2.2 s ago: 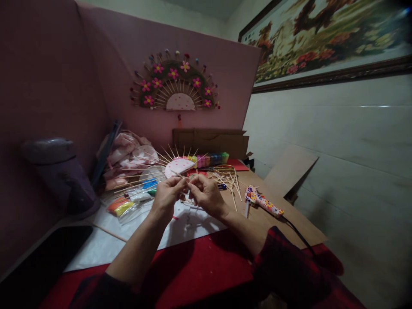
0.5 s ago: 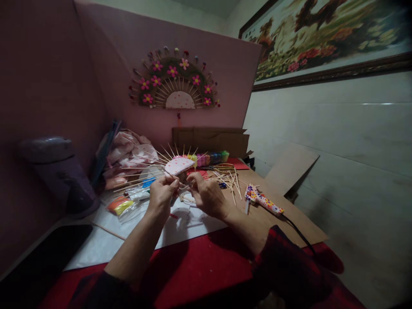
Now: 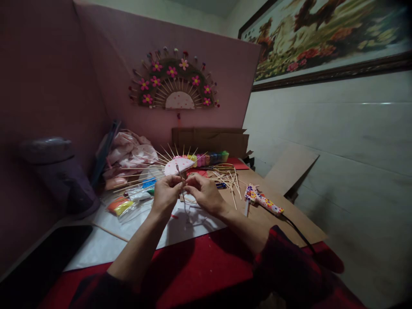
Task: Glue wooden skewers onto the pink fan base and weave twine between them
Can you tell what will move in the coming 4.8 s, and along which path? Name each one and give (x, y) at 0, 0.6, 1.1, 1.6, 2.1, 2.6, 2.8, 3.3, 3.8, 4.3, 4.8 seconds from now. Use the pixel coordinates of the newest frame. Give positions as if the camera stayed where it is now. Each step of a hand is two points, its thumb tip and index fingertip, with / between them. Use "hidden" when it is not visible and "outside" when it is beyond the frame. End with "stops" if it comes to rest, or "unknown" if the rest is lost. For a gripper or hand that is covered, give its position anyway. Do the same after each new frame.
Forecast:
left hand: (189, 182)/(184, 182) (190, 183)/(185, 182) (190, 183)/(187, 182) (186, 183)/(184, 186) (189, 184)/(183, 184) (188, 185)/(184, 182) (187, 185)/(180, 179) (185, 183)/(176, 176) (187, 183)/(179, 175) (186, 183)/(178, 176) (189, 184)/(186, 188)
right hand: (186, 185)/(186, 185) (188, 185)/(190, 193) (187, 189)/(190, 189) (187, 187)/(191, 193) (187, 188)/(190, 194) (193, 185)/(190, 186) (191, 186)/(191, 187) (185, 191)/(186, 188) (184, 186)/(187, 194) stops

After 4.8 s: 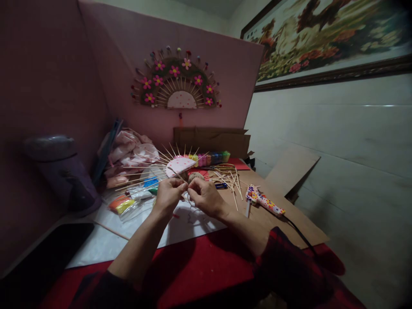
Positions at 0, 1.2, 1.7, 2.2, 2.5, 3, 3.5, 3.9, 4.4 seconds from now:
left hand: (191, 184)/(188, 188) (187, 182)/(185, 186) (189, 183)/(187, 186) (189, 183)/(186, 185) (190, 180)/(186, 185) (189, 179)/(183, 183) (184, 170)/(183, 177) (183, 170)/(181, 178) (195, 181)/(191, 185)

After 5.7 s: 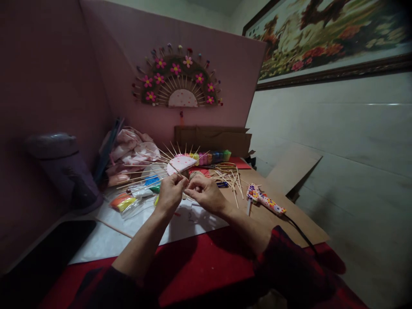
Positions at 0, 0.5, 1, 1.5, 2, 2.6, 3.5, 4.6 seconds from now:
right hand: (185, 191)/(191, 194) (189, 192)/(192, 196) (188, 189)/(192, 192) (190, 191)/(191, 192) (192, 190)/(191, 195) (191, 186)/(188, 189) (189, 183)/(191, 188) (189, 188)/(186, 182)

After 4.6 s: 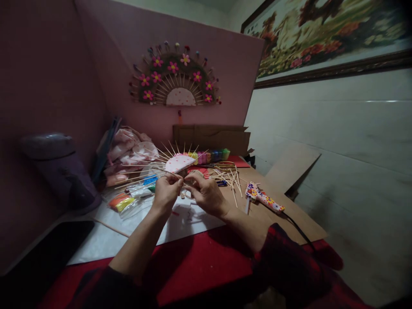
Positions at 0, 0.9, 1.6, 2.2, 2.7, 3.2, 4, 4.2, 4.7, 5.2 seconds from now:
left hand: (187, 180)/(183, 181) (190, 179)/(187, 183) (190, 182)/(187, 184) (187, 183)/(189, 185) (187, 181)/(186, 183) (189, 180)/(187, 183) (191, 180)/(186, 179) (189, 178)/(186, 182) (191, 177)/(188, 184) (195, 182)/(190, 185)
right hand: (187, 187)/(184, 182) (192, 177)/(189, 186) (189, 184)/(191, 187) (191, 186)/(193, 187) (187, 188)/(192, 193) (188, 189)/(188, 192) (187, 185)/(189, 190) (189, 186)/(190, 191) stops

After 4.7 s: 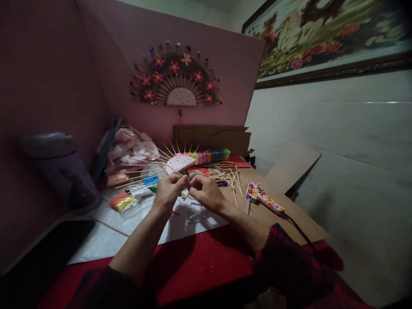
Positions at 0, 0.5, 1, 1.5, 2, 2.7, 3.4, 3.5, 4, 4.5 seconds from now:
left hand: (192, 177)/(189, 184) (196, 182)/(191, 184) (190, 184)/(189, 185) (190, 180)/(186, 182) (191, 181)/(186, 183) (188, 182)/(183, 178) (191, 179)/(183, 173) (191, 179)/(184, 173) (191, 176)/(186, 180) (190, 177)/(187, 180)
right hand: (191, 189)/(192, 191) (191, 188)/(192, 191) (190, 188)/(192, 191) (187, 187)/(187, 189) (191, 183)/(191, 188) (190, 182)/(191, 185) (188, 180)/(188, 186) (188, 180)/(188, 186) (188, 187)/(194, 188) (189, 187)/(193, 190)

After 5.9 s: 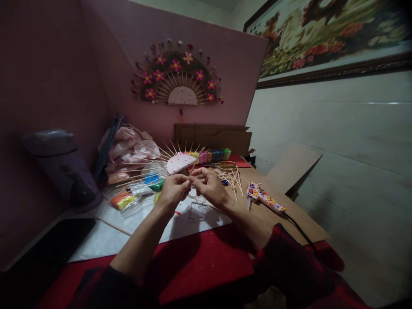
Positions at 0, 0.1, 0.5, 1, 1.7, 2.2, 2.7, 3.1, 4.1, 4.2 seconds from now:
left hand: (195, 181)/(191, 185) (198, 182)/(191, 188) (202, 182)/(197, 187) (199, 179)/(193, 184) (200, 177)/(195, 184) stops
right hand: (188, 177)/(191, 179) (189, 177)/(192, 179) (193, 172)/(198, 177) (194, 170)/(197, 175) (194, 172)/(196, 177) (196, 170)/(196, 177) (198, 170)/(198, 177) (196, 172)/(199, 178) (198, 169)/(197, 175) (199, 168)/(196, 174)

